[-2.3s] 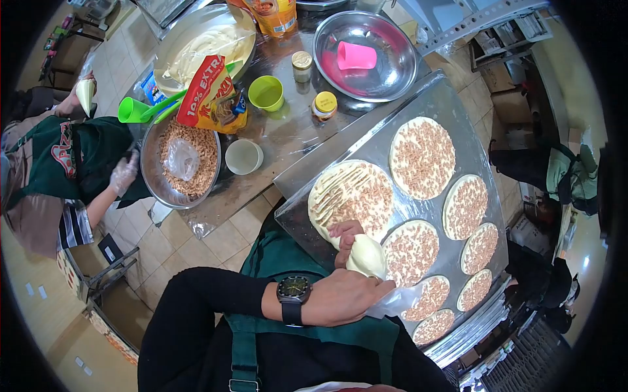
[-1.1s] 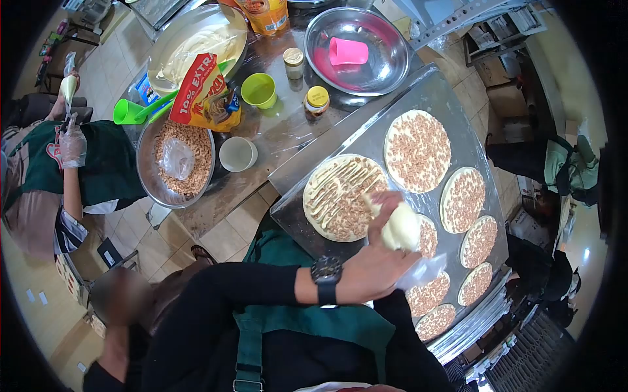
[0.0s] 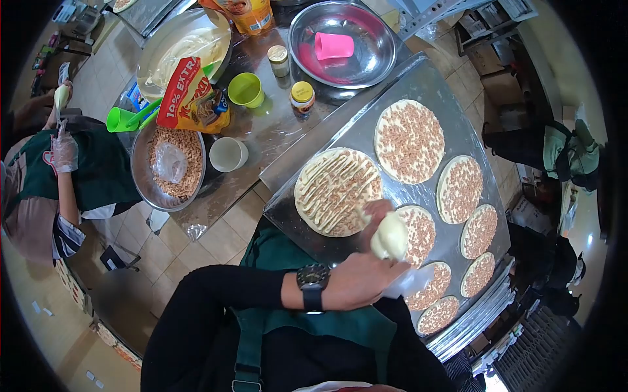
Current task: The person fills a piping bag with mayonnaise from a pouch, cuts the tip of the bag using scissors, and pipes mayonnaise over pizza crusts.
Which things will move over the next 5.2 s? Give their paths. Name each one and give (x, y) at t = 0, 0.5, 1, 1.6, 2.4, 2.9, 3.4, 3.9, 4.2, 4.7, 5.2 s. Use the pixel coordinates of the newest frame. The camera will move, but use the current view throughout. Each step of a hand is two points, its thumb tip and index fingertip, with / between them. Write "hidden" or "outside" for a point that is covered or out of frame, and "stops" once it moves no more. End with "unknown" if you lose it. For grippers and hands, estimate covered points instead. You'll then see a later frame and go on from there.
clear piping bag of mayonnaise: (391, 239) (378, 260) (406, 236) (414, 235) (391, 262) (377, 250) (381, 228) (384, 214) (374, 240) (415, 277) (428, 299)
left hand: (385, 286)/(403, 265) (378, 301)/(398, 282) (399, 284)/(417, 263) (400, 283)/(418, 262) (387, 304)/(401, 291) (379, 296)/(394, 276) (380, 279)/(397, 258) (377, 270)/(392, 250) (370, 291)/(387, 271) (414, 311)/(423, 305) (421, 335)/(438, 332)
right hand: (375, 210)/(371, 213) (366, 231)/(358, 235) (398, 208)/(392, 214) (403, 203)/(400, 208) (386, 229)/(378, 233) (364, 215)/(361, 222) (364, 202)/(363, 204) (364, 187)/(361, 194) (348, 217)/(349, 210) (402, 296)/(408, 279) (411, 283)/(427, 284)

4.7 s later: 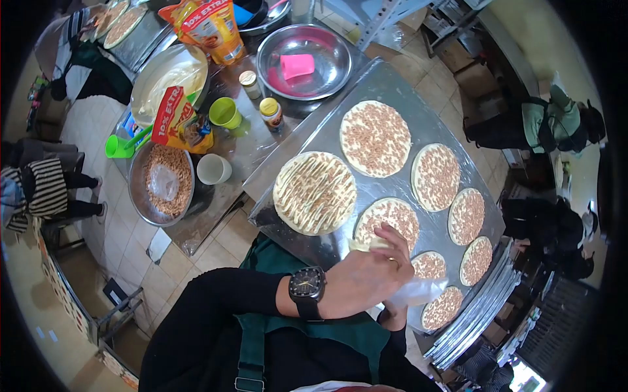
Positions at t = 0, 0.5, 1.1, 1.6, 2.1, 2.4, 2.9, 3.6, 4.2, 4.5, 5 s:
clear piping bag of mayonnaise: (381, 246) (409, 275) (416, 261) (420, 243) (425, 240) (411, 265) (429, 245) (433, 247) (438, 247) (419, 279) (427, 274)
left hand: (388, 280)/(395, 272) (408, 313)/(426, 307) (422, 300)/(431, 286) (423, 282)/(430, 268) (426, 279)/(435, 263) (420, 294)/(429, 280) (432, 279)/(439, 265) (433, 283)/(443, 265) (436, 282)/(445, 266) (426, 306)/(435, 291) (432, 302)/(441, 286)
right hand: (373, 267)/(376, 250) (389, 263)/(406, 260) (395, 243)/(394, 243) (407, 222)/(399, 227) (414, 217)/(407, 222) (396, 246)/(389, 252) (417, 225)/(411, 229) (423, 227)/(415, 229) (429, 226)/(422, 231) (407, 261)/(398, 266) (415, 257)/(410, 262)

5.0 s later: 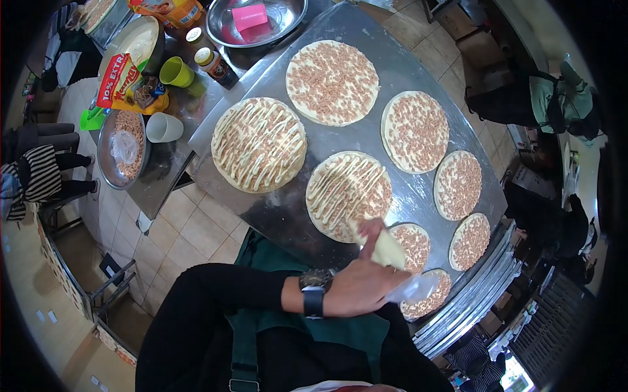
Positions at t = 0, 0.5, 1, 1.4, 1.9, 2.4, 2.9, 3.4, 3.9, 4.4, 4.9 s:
clear piping bag of mayonnaise: (389, 252) (413, 228) (413, 241) (391, 271) (406, 260) (418, 253) (421, 257) (422, 285) (430, 318) (420, 301) (421, 301)
left hand: (388, 293)/(405, 271) (400, 276)/(418, 253) (401, 287)/(418, 267) (391, 309)/(410, 290) (398, 300)/(417, 281) (402, 297)/(421, 276) (406, 299)/(424, 278) (424, 322)/(434, 308) (425, 349)/(439, 342) (422, 332)/(432, 321) (424, 331)/(433, 320)
right hand: (376, 227)/(369, 233) (405, 200)/(397, 203) (401, 212)/(396, 211) (382, 238)/(378, 235) (395, 233)/(392, 229) (405, 242)/(403, 235) (402, 261)/(403, 252) (420, 302)/(424, 287) (415, 302)/(416, 297) (405, 281)/(402, 279) (411, 280)/(402, 281)

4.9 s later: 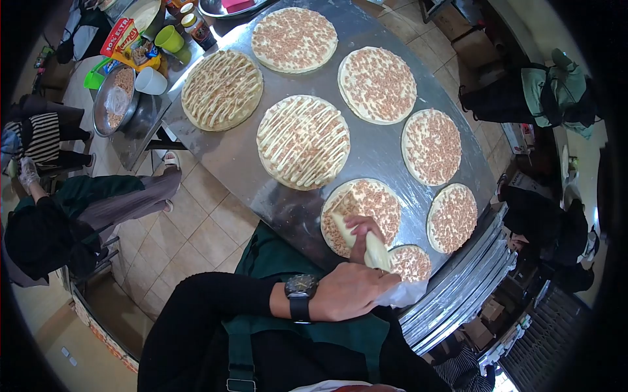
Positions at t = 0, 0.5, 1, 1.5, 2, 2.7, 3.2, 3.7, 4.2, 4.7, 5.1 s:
clear piping bag of mayonnaise: (377, 254) (388, 250) (408, 237) (407, 247) (385, 273) (396, 272) (387, 286) (412, 270) (424, 266) (414, 283) (401, 297)
left hand: (380, 295)/(393, 279) (386, 295)/(401, 274) (401, 284)/(415, 264) (401, 290)/(414, 273) (389, 311)/(403, 294) (396, 309)/(411, 294) (390, 321)/(406, 305) (406, 308)/(422, 292) (412, 306)/(428, 288) (405, 319)/(421, 304) (397, 332)/(416, 314)
right hand: (363, 226)/(355, 232) (375, 224)/(368, 229) (404, 208)/(392, 210) (402, 217)/(392, 219) (376, 244)/(368, 249) (388, 245)/(381, 249) (375, 260)/(371, 264) (406, 244)/(401, 247) (419, 243)/(414, 244) (411, 258)/(404, 259) (399, 270)/(393, 271)

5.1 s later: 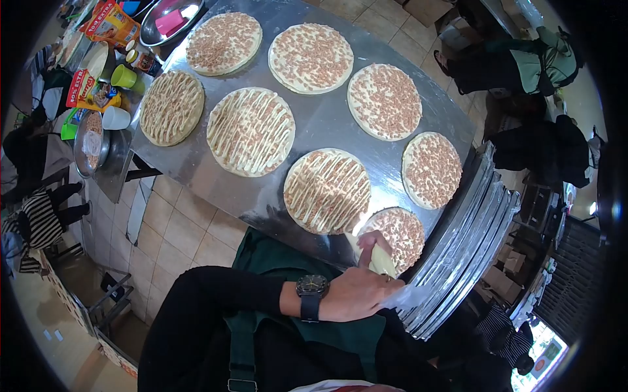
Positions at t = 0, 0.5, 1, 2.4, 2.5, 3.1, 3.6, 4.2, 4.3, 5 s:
clear piping bag of mayonnaise: (381, 263) (388, 259) (398, 266) (416, 277) (424, 271) (431, 271) (415, 290) (414, 297) (431, 283) (443, 278)
left hand: (381, 303)/(399, 278) (387, 294)/(401, 276) (401, 313)/(414, 300) (420, 311)/(430, 294) (423, 306)/(433, 290) (429, 305)/(437, 289) (421, 319)/(428, 305) (423, 324)/(431, 308) (431, 316)/(441, 299) (437, 312)/(449, 295)
right hand: (374, 234)/(369, 237) (373, 240)/(370, 239) (390, 280)/(395, 276) (405, 251)/(398, 252) (415, 244)/(407, 245) (428, 247)/(417, 246) (404, 266)/(399, 269) (402, 276)/(398, 276) (426, 261)/(417, 261) (442, 255)/(432, 255)

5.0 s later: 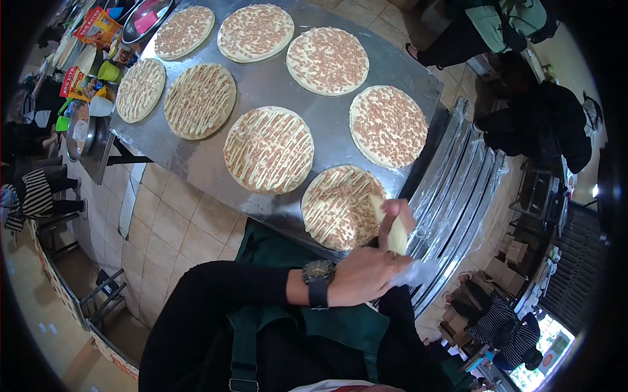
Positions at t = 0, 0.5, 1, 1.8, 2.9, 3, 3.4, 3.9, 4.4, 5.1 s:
clear piping bag of mayonnaise: (397, 236) (378, 267) (374, 278) (402, 264) (404, 267) (410, 262) (313, 237) (97, 136) (90, 78) (119, 17)
left hand: (391, 281)/(406, 259) (383, 304)/(396, 287) (382, 312)/(394, 296) (395, 303)/(410, 287) (398, 305)/(408, 291) (399, 300)/(405, 287) (301, 273)/(312, 254) (77, 161)/(82, 150) (65, 81)/(70, 80) (101, 34)/(108, 18)
right hand: (392, 206)/(385, 211) (367, 238)/(365, 245) (365, 250)/(363, 258) (400, 236)/(393, 244) (404, 239)/(400, 253) (407, 234)/(405, 246) (298, 264)/(306, 240) (111, 146)/(110, 137) (110, 94)/(109, 80) (123, 20)/(130, 14)

